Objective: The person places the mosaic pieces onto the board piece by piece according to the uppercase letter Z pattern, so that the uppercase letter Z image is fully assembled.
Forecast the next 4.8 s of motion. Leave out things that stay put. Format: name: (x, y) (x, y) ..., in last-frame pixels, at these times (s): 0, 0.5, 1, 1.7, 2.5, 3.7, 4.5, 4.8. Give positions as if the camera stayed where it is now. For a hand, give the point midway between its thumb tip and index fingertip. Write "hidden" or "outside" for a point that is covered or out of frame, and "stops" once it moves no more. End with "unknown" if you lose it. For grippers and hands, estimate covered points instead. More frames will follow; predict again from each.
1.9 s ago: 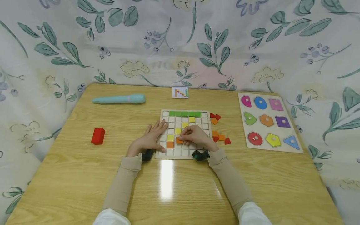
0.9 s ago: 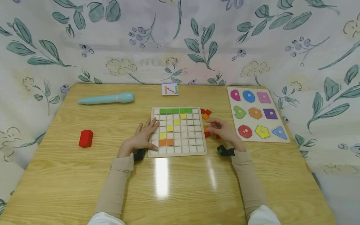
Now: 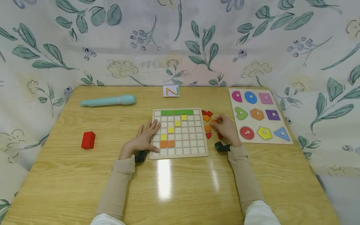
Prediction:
orange square tile: (214, 122) (182, 151) (178, 153) (178, 148) (178, 143) stops
orange square tile: (208, 128) (208, 128) (208, 128) (208, 128) (208, 128) (208, 128) (207, 126) (193, 138)
right hand: (208, 122) (174, 142) (166, 146) (171, 144) (172, 142) (205, 127) (203, 126) (191, 135)

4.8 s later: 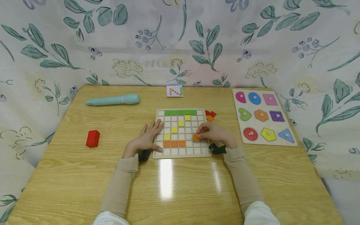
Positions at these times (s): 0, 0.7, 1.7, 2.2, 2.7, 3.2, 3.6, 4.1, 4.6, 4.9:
orange square tile: (196, 137) (189, 143) stops
orange square tile: (210, 118) (210, 118) (210, 121) (211, 123) (203, 130) (198, 140) (196, 143) stops
right hand: (194, 135) (186, 140) (205, 118) (207, 124) (199, 128) (194, 138) (193, 140) (187, 138) (200, 128) (218, 132)

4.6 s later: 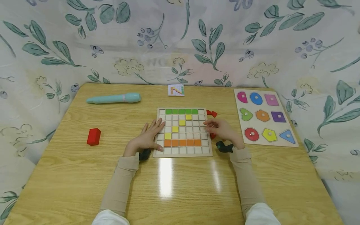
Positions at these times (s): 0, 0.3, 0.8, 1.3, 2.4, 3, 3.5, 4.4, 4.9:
red quarter-circle tile: (225, 137) (224, 138) (219, 133) (212, 120) (199, 114) (195, 117) stops
right hand: (202, 128) (219, 132) (218, 133) (208, 122) (191, 115) (191, 112) (211, 112) (214, 115) (205, 112)

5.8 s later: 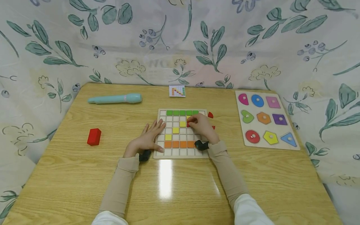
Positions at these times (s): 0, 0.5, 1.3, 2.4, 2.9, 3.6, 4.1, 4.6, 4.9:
red quarter-circle tile: (210, 115) (210, 115) (214, 116) (183, 131) (183, 130) (183, 130) (183, 130) hidden hidden
red quarter-circle tile: (214, 128) (214, 128) (214, 128) (214, 128) (214, 127) (214, 126) (200, 122) (178, 134) (176, 137)
right hand: (184, 123) (200, 112) (206, 116) (182, 129) (196, 123) (209, 128) (198, 120) (175, 132) (173, 135)

